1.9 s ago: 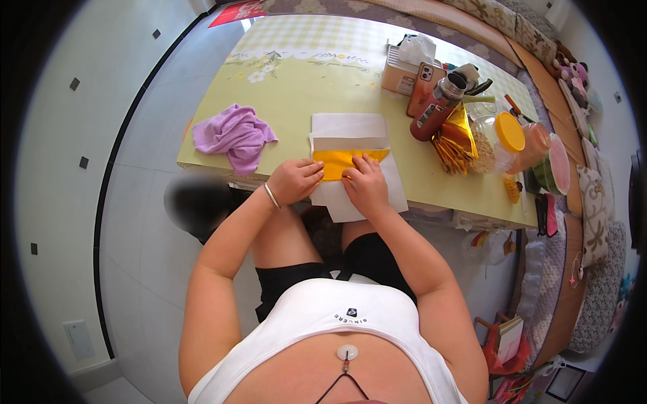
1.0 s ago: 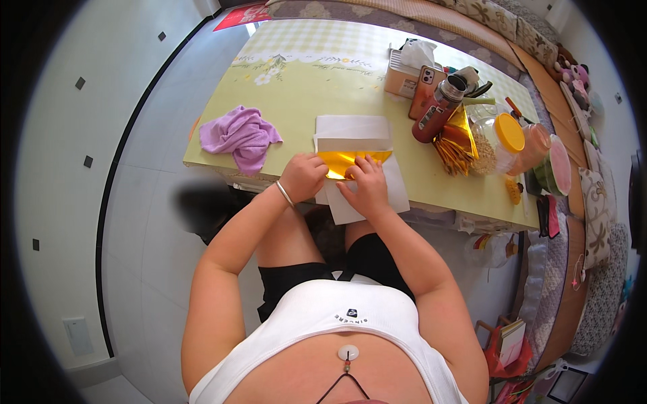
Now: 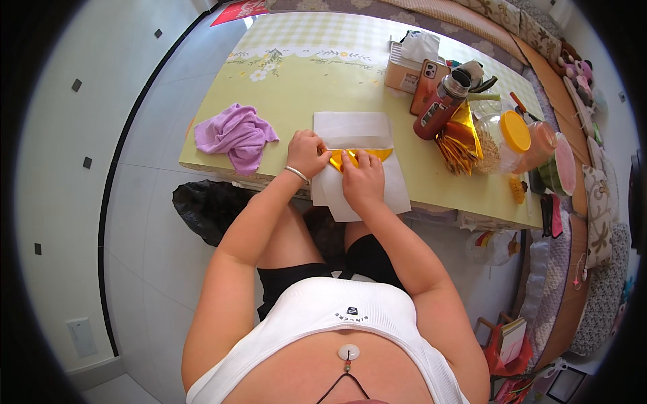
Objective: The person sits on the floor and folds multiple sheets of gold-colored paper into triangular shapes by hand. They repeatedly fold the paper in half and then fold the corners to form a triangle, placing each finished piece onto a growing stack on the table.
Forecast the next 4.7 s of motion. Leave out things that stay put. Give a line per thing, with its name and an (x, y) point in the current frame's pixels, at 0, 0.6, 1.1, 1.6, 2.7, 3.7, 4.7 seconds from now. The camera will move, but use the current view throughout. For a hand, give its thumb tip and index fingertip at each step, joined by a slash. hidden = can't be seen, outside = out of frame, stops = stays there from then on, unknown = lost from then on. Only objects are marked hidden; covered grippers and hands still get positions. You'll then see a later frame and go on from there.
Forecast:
gold foil paper sheet: (354, 158) (356, 157) (355, 164) (353, 166) (356, 136) (353, 153) (371, 138)
left hand: (327, 154)/(321, 150) (332, 157)/(330, 152) (342, 159)/(347, 147) (326, 179)/(328, 158) (319, 143)/(320, 141) (316, 160)/(316, 156) (337, 161)/(335, 157)
right hand: (347, 171)/(345, 152) (351, 169)/(348, 148) (369, 153)/(360, 133) (378, 176)/(376, 152) (390, 147)/(390, 143) (388, 164)/(389, 160) (413, 162)/(415, 150)

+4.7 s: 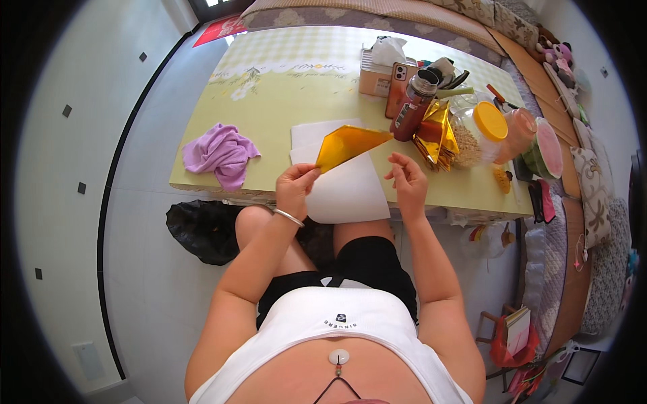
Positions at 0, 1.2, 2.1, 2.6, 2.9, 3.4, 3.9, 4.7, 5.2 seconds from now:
gold foil paper sheet: (348, 144) (437, 121) (438, 122) (440, 119) (438, 126) (434, 122) (436, 130) stops
left hand: (317, 170)/(315, 167) (336, 194)/(330, 176) (337, 193)/(331, 177) (337, 194)/(332, 177) (336, 194)/(331, 178) (332, 187)/(329, 175) (319, 192)/(314, 176) (303, 184)/(304, 179) (299, 178)/(291, 183)
right hand: (392, 164)/(393, 152) (441, 127)/(452, 123) (439, 131)/(456, 119) (441, 127)/(439, 111) (434, 144)/(432, 128) (432, 136)/(428, 125) (373, 218)/(358, 193) (364, 174)/(364, 172) (364, 171)/(373, 177)

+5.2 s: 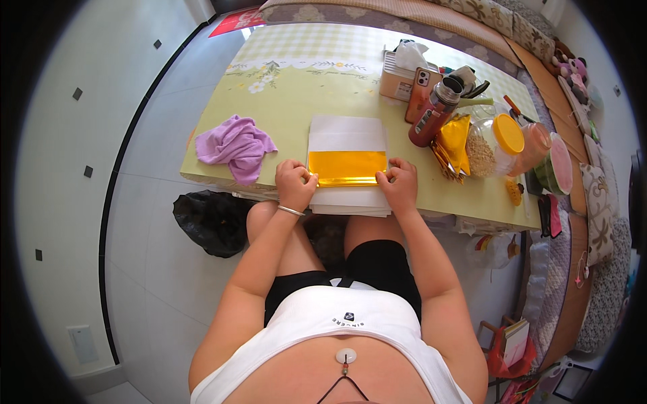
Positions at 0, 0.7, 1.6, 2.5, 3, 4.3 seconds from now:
left hand: (314, 176)/(306, 181) (325, 178)/(330, 170) (318, 176)/(316, 150) (321, 156)/(319, 158) (318, 173)/(313, 171) (319, 184)/(318, 176)
right hand: (380, 174)/(388, 181) (376, 170)/(385, 160) (373, 165)/(379, 148) (385, 167)/(384, 173) (383, 180)/(386, 185) (384, 184)/(389, 186)

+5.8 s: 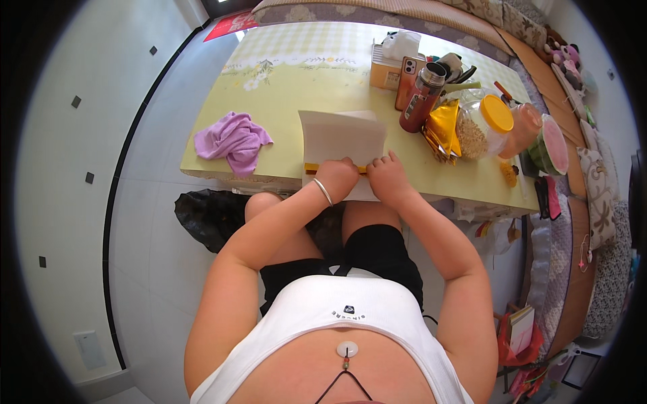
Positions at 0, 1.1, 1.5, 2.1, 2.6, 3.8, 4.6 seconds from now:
left hand: (347, 178)/(345, 175) (342, 185)/(337, 176) (323, 178)/(321, 176) (325, 171)/(320, 166) (319, 147)/(312, 146) (351, 175)/(342, 143) (329, 179)/(322, 144)
right hand: (373, 178)/(371, 171) (355, 185)/(359, 185) (358, 171)/(362, 168) (357, 163)/(361, 160) (362, 145)/(366, 146) (367, 140)/(373, 141) (358, 171)/(362, 147)

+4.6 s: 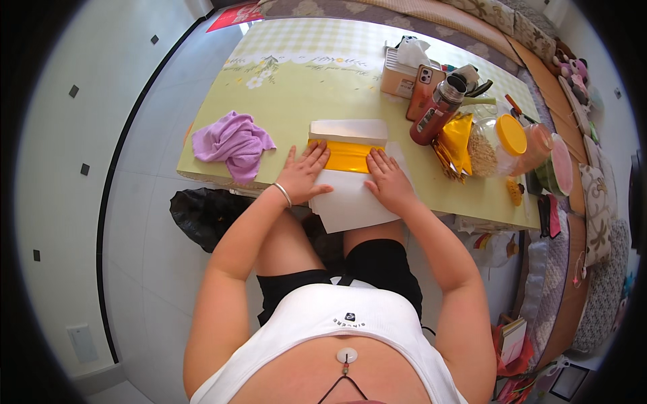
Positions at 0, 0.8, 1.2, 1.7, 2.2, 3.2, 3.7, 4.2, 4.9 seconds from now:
gold foil paper sheet: (348, 155) (344, 143) (342, 142) (341, 141) (342, 141) (342, 163) stops
left hand: (333, 188)/(328, 150) (346, 165)/(343, 164) (352, 160)/(344, 162) (350, 155)/(343, 159) (347, 154)/(342, 157) (320, 183)/(324, 176) (319, 164)/(314, 165) (319, 163)/(312, 165) (324, 173)/(316, 169)
right hand: (364, 181)/(369, 156) (372, 165)/(373, 165) (366, 155)/(371, 153) (352, 181)/(357, 152) (346, 184)/(355, 151) (341, 189)/(345, 181) (338, 173)/(346, 174) (339, 173)/(334, 160) (340, 175)/(335, 159)

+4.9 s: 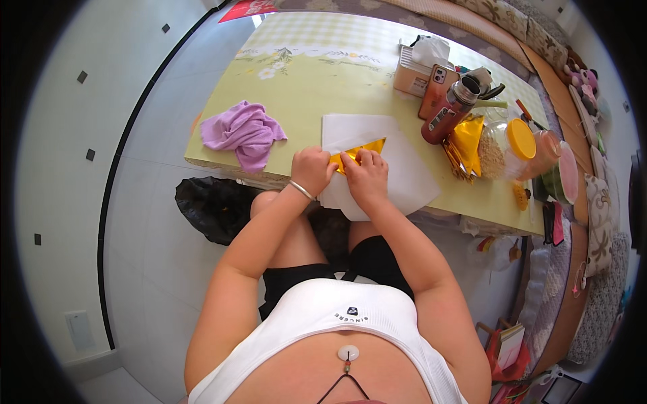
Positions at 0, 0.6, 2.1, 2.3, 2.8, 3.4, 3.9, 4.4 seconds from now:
gold foil paper sheet: (355, 156) (356, 160) (348, 130) (349, 135) (355, 154) (455, 157) (463, 134) (465, 134)
left hand: (332, 168)/(324, 163) (334, 160)/(337, 151) (314, 139)/(313, 139) (314, 141)/(313, 140) (320, 162)/(321, 159) (442, 178)/(438, 176) (457, 156)/(451, 162) (339, 209)/(357, 186)
right hand: (348, 170)/(344, 154) (377, 144)/(374, 135) (377, 136)/(378, 135) (382, 140)/(381, 139) (387, 154)/(385, 154) (378, 174)/(378, 166) (376, 177)/(375, 168) (368, 164)/(368, 154)

